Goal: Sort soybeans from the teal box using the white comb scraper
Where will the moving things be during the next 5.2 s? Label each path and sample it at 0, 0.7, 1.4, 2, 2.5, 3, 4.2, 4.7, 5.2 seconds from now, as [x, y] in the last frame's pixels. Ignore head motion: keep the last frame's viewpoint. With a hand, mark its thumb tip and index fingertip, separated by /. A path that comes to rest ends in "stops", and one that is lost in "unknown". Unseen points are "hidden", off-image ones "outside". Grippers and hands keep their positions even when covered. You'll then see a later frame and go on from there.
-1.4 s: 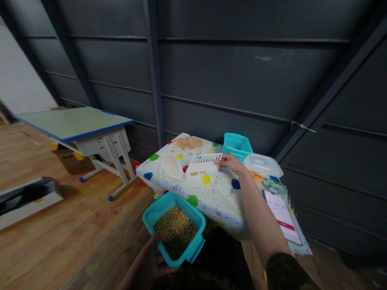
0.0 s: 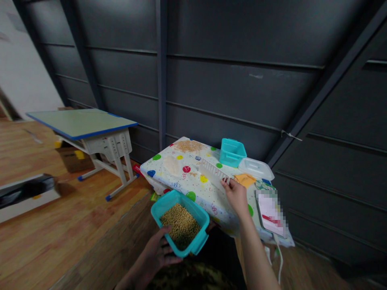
teal box of soybeans: [180, 223] [180, 220] [176, 217] [176, 217] [176, 217] [180, 218] [174, 215] stops
white comb scraper: [212, 173] [211, 185] [203, 194] [209, 175] [207, 183] [204, 191] [199, 189] [201, 174] [200, 180]
left hand: [171, 226]/[174, 229] [173, 232]/[171, 227] [170, 225]/[169, 224] [168, 222]/[168, 222] [170, 225]/[169, 223] [172, 222]/[174, 226] [166, 219]/[169, 220] unknown
right hand: [222, 179]/[226, 189] [220, 190]/[222, 201] [214, 203]/[217, 216] [218, 178]/[222, 190] [216, 189]/[219, 202] [211, 201]/[210, 210] [210, 197]/[210, 209] [209, 177]/[212, 188] [210, 183]/[212, 191]

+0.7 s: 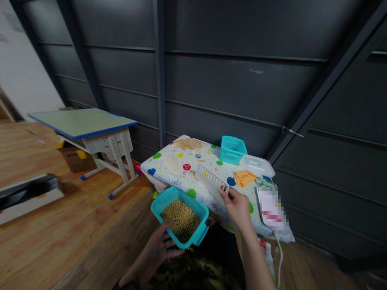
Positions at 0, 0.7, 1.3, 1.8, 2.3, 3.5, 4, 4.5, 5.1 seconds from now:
white comb scraper: [211, 182] [203, 191] [209, 172] [207, 181] [204, 189] [199, 186] [201, 171] [200, 178] [208, 180]
left hand: [174, 228]/[172, 224] [171, 221]/[170, 221] [169, 218]/[169, 219] [171, 222]/[170, 220] [173, 219]/[175, 223] [167, 216]/[170, 217] unknown
right hand: [220, 187]/[222, 198] [214, 200]/[217, 212] [218, 175]/[222, 187] [215, 186]/[219, 198] [211, 197]/[210, 207] [209, 194]/[210, 206] [209, 175]/[212, 186] [210, 180]/[212, 189] [218, 187]/[219, 196]

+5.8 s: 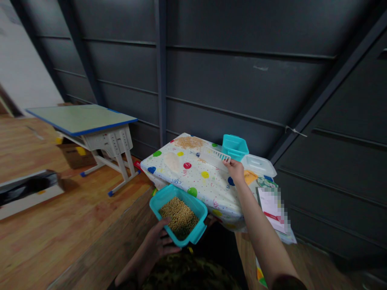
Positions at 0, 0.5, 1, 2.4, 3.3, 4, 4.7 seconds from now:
white comb scraper: [215, 157] [213, 159] [211, 159] [208, 163] [208, 173] [203, 172] [208, 184]
right hand: [223, 161]/[223, 165] [222, 160]/[223, 166] [220, 160]/[224, 167] [218, 163]/[222, 169] [215, 177]/[215, 184] [211, 177]/[214, 188] [216, 193]/[215, 199]

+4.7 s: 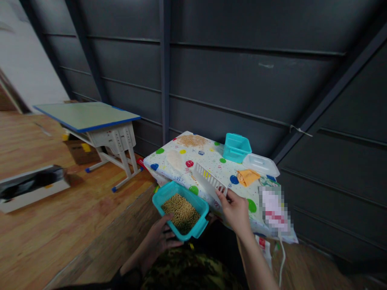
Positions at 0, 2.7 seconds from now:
white comb scraper: [210, 182] [217, 162]
right hand: [218, 191]/[217, 197] [227, 165]/[226, 170]

